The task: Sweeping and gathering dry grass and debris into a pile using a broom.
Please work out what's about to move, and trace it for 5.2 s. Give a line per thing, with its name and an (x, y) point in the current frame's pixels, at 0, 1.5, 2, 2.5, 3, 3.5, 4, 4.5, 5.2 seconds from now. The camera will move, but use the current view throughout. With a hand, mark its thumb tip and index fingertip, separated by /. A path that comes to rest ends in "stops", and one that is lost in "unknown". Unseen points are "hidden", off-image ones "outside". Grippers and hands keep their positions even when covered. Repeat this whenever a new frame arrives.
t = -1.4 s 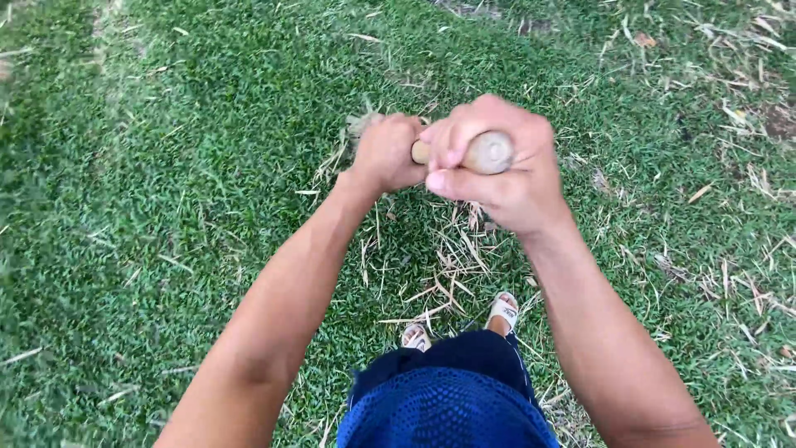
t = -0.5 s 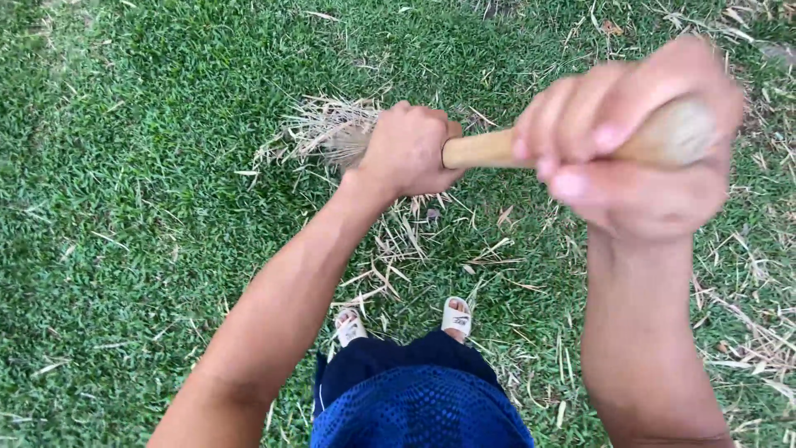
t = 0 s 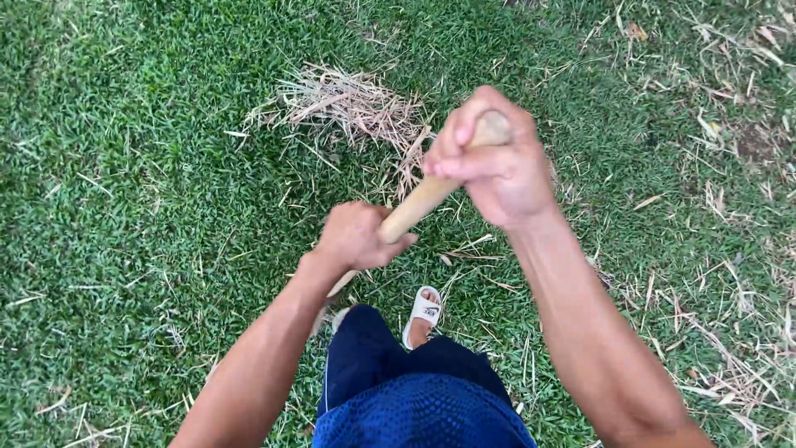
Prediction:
wooden-handled straw broom: (391, 230) outside (521, 6) outside outside outside outside outside outside
pile of dry grass and leaves: (351, 107) (351, 107) (351, 107) (351, 107) (351, 107) outside outside outside outside
left hand: (415, 238)/(399, 224) (508, 40)/(512, 18) (529, 31)/(514, 36) outside outside outside outside outside outside
right hand: (445, 162)/(469, 140) outside outside outside outside outside outside outside outside

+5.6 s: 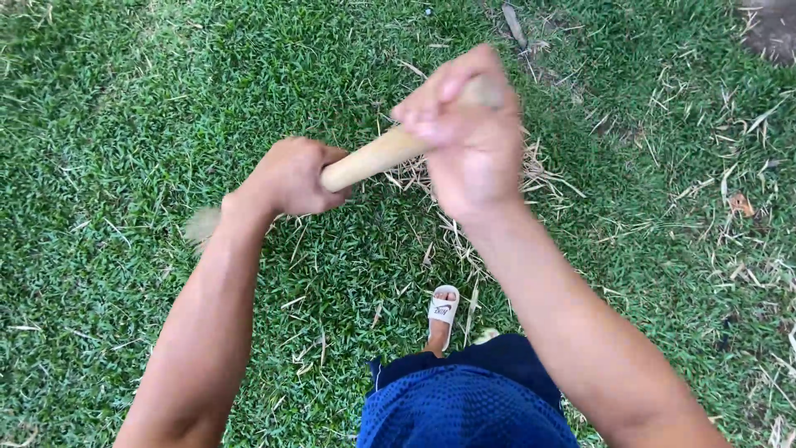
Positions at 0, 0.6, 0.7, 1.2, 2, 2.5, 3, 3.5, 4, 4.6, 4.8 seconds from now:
wooden-handled straw broom: (331, 178) (452, 87) (455, 82) (500, 121) (489, 107) (587, 34) (653, 102) outside (761, 131) (765, 198) (699, 251)
pile of dry grass and leaves: (479, 168) (491, 122) (517, 103) (490, 89) (486, 90) (514, 74) (537, 92) (646, 84) (451, 107) stops
left hand: (342, 196)/(349, 173) (462, 113)/(460, 91) (455, 102)/(462, 87) (486, 144)/(499, 128) (477, 129)/(480, 122) (569, 67)/(569, 58) (647, 126)/(626, 115) outside/(779, 74) (723, 150)/(706, 140) (727, 194)/(709, 185) (665, 245)/(654, 229)
right hand: (428, 123)/(453, 102) (496, 94)/(545, 63) (573, 48)/(632, 10) (572, 90)/(598, 74) (575, 54)/(604, 39) outside outside outside outside outside outside

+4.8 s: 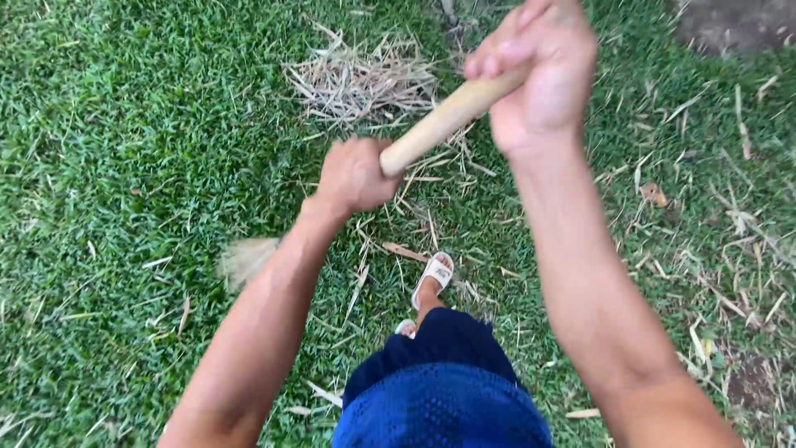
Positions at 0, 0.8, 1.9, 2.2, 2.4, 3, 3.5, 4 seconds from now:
wooden-handled straw broom: (389, 163) (457, 218) (619, 178) (704, 127) (709, 147) (713, 128) (720, 117) (662, 32)
left hand: (405, 176)/(403, 161) (464, 224)/(461, 210) (593, 192)/(578, 183) (665, 137)/(652, 127) (673, 158)/(655, 150) (678, 139)/(667, 129) (694, 130)/(663, 123) (641, 64)/(620, 61)
right hand: (520, 44)/(533, 38) (624, 108)/(647, 85) (732, 161)/(755, 147) outside outside outside outside outside

